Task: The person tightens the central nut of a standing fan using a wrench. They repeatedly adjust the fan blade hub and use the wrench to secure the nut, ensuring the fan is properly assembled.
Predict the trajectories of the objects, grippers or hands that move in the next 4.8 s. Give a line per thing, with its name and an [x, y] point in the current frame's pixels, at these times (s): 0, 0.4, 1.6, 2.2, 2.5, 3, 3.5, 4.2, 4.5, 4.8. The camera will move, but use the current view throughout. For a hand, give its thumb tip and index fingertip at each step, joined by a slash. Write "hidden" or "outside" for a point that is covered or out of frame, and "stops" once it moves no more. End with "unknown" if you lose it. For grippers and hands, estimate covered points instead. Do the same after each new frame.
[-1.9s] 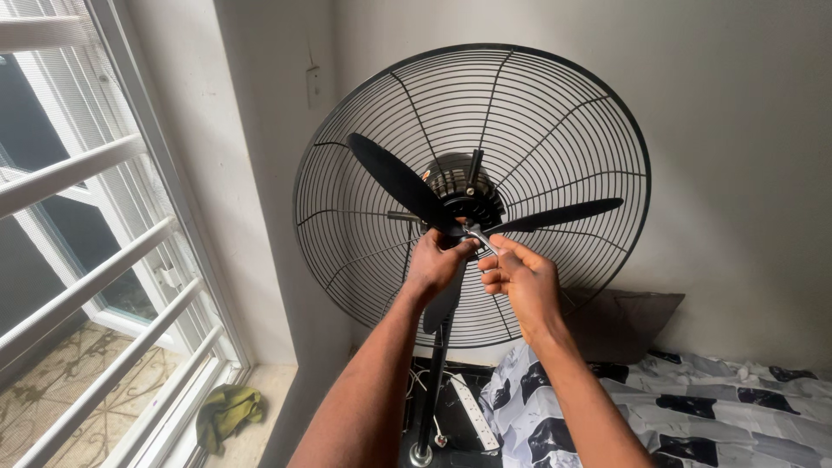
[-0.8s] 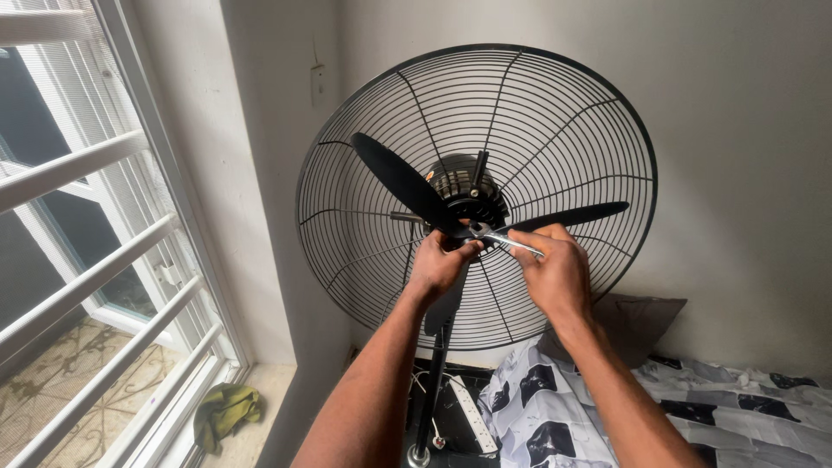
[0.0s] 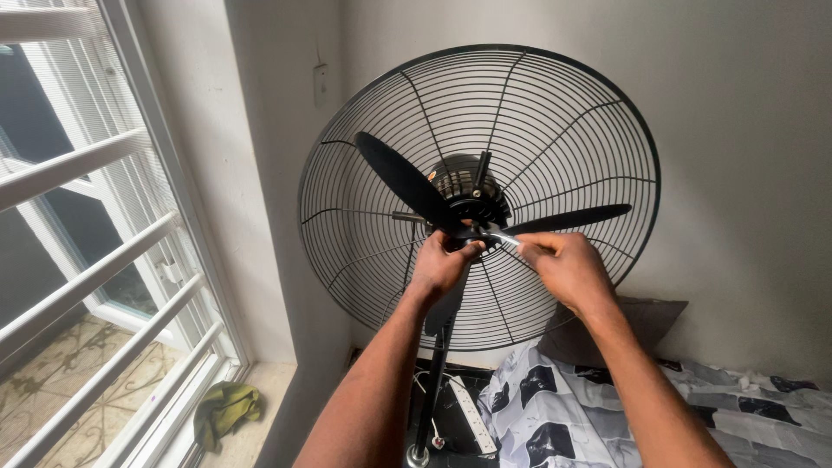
silver open-ended wrench: [511, 239] [504, 242] [506, 241] [500, 240] [450, 246] [459, 227] [516, 234] [506, 233] stops
right hand: [519, 252]/[518, 242] [514, 247]/[512, 242] [514, 248]/[512, 244] [506, 245]/[502, 243] [449, 244]/[443, 245] [471, 247]/[457, 235] [528, 233]/[519, 238] [521, 227]/[512, 236] stops

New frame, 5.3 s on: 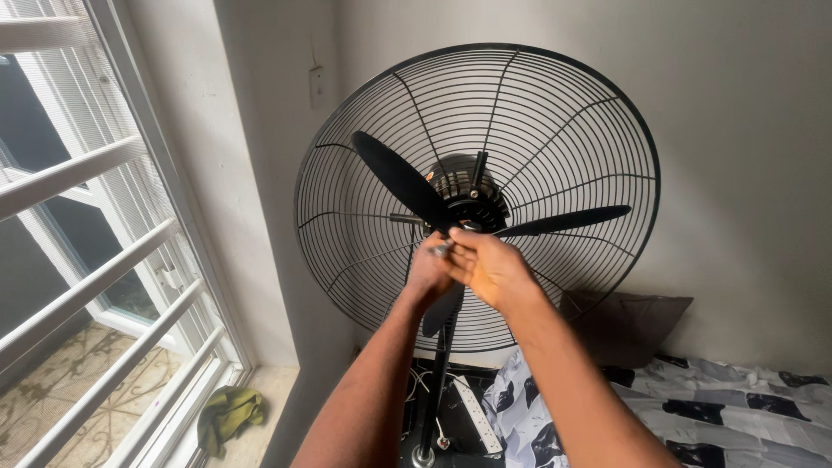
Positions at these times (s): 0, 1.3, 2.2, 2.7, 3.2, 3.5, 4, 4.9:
silver open-ended wrench: [450, 241] [502, 234] [497, 242] [483, 248] [431, 223] [425, 230] [513, 227] [498, 232]
left hand: [460, 256]/[458, 253] [478, 245]/[463, 225] [475, 243]/[463, 224] [474, 244]/[463, 240] [461, 254]/[455, 249] [456, 239]/[458, 235] [479, 244]/[465, 225] [477, 244]/[464, 227]
right hand: [456, 230]/[449, 237] [505, 234]/[508, 237] [505, 246]/[501, 238] [483, 244]/[484, 234] [439, 217]/[434, 217] [426, 234]/[428, 225] [511, 232]/[516, 228] [498, 235]/[504, 233]

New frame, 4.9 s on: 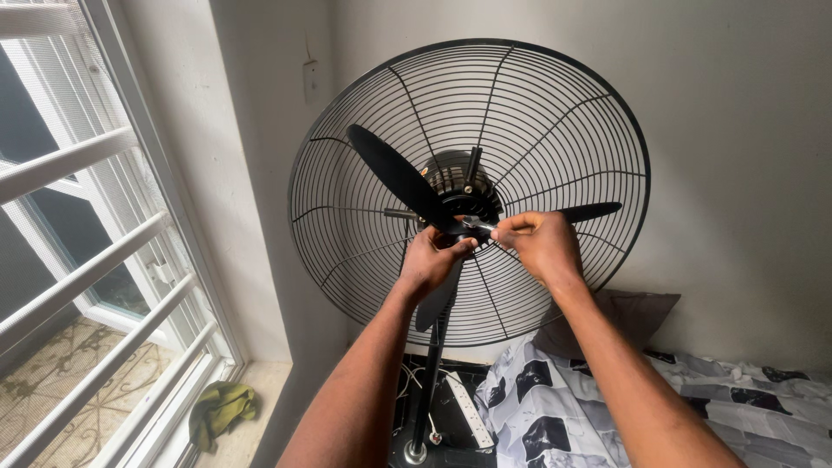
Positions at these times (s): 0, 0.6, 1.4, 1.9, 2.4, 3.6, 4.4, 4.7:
silver open-ended wrench: [494, 230] [485, 241] [402, 231] [506, 215] [496, 228] [490, 228] [450, 244] [412, 221]
left hand: [473, 242]/[460, 225] [472, 243]/[461, 225] [454, 247]/[455, 236] [474, 242]/[459, 225] [473, 241]/[458, 222] [474, 243]/[459, 223] [460, 246]/[457, 237] [459, 250]/[459, 241]
right hand: [494, 233]/[500, 231] [495, 246]/[491, 239] [403, 226]/[413, 223] [505, 218]/[506, 216] [499, 230]/[502, 229] [494, 233]/[495, 230] [463, 233]/[461, 231] [421, 217]/[432, 219]

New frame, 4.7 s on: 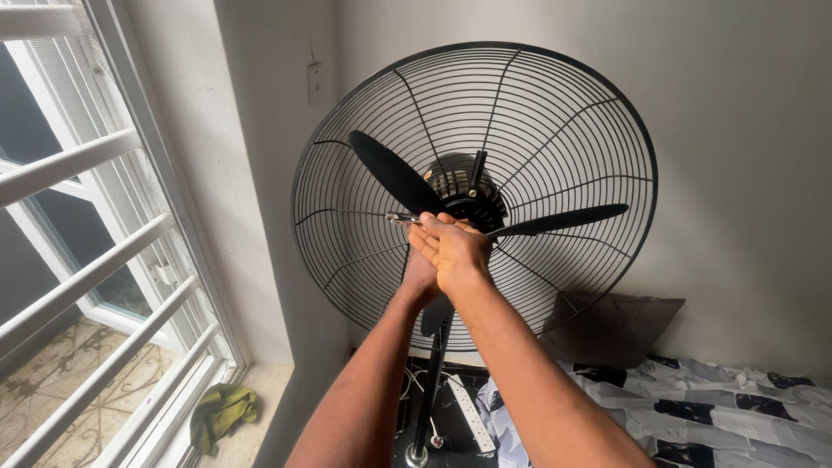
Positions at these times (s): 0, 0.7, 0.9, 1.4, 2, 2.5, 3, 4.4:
silver open-ended wrench: [419, 220] [509, 227] [499, 227] [495, 229] [429, 224] [455, 227] [502, 226] [426, 219]
left hand: [465, 249]/[465, 240] [479, 240]/[465, 220] [477, 241]/[462, 220] [477, 242]/[463, 221] [464, 246]/[456, 240] [461, 251]/[451, 244] [477, 239]/[462, 218] [457, 245]/[454, 240]
right hand: [427, 216]/[438, 217] [508, 233]/[509, 228] [503, 232]/[507, 232] [499, 230]/[499, 230] [441, 219]/[446, 217] [454, 234]/[460, 218] [508, 232]/[509, 230] [436, 214]/[432, 213]

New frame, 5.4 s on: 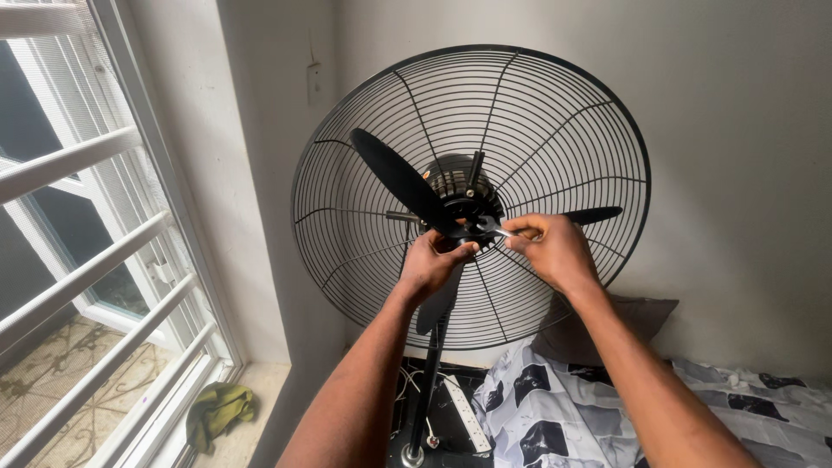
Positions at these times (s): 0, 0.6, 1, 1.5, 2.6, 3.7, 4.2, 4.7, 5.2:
silver open-ended wrench: [508, 233] [496, 232] [496, 236] [482, 245] [431, 251] [490, 240] [465, 257] [431, 234] [504, 239]
left hand: [477, 247]/[462, 227] [475, 246]/[461, 226] [474, 247]/[460, 227] [468, 248]/[458, 226] [458, 254]/[458, 247] [474, 248]/[460, 227] [466, 251]/[462, 233] [458, 255]/[463, 232] [477, 248]/[461, 228]
right hand: [505, 241]/[506, 226] [500, 237]/[498, 227] [495, 241]/[493, 229] [480, 251]/[483, 233] [427, 241]/[453, 225] [489, 249]/[491, 238] [461, 252]/[469, 241] [431, 248]/[442, 231] [503, 246]/[507, 236]

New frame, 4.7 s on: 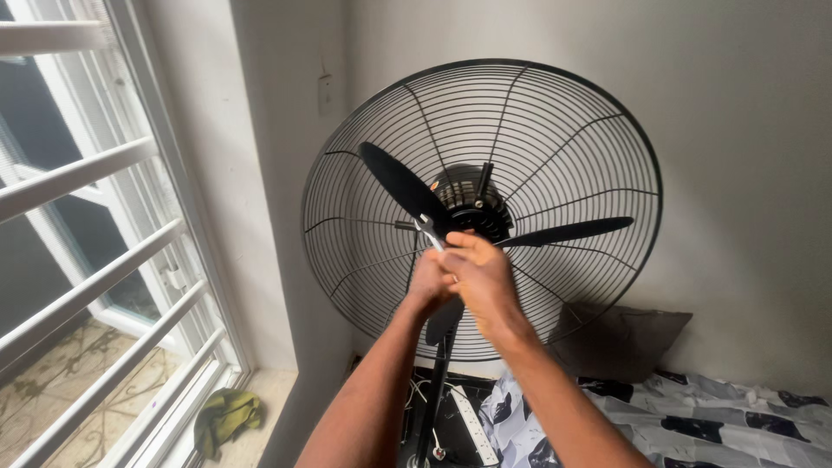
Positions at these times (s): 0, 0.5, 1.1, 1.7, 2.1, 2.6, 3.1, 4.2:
silver open-ended wrench: [438, 243] [510, 247] [500, 251] [483, 258] [442, 255] [502, 237] [498, 249] [438, 253]
left hand: [465, 263]/[470, 240] [483, 257]/[468, 236] [481, 257]/[467, 236] [473, 258]/[465, 237] [457, 263]/[463, 258] [482, 258]/[468, 237] [482, 259]/[466, 238] [457, 268]/[460, 272]
right hand: [438, 257]/[448, 240] [509, 254]/[514, 244] [500, 255]/[503, 246] [483, 256]/[482, 248] [450, 241]/[466, 237] [501, 242]/[500, 231] [499, 256]/[501, 248] [440, 234]/[450, 228]

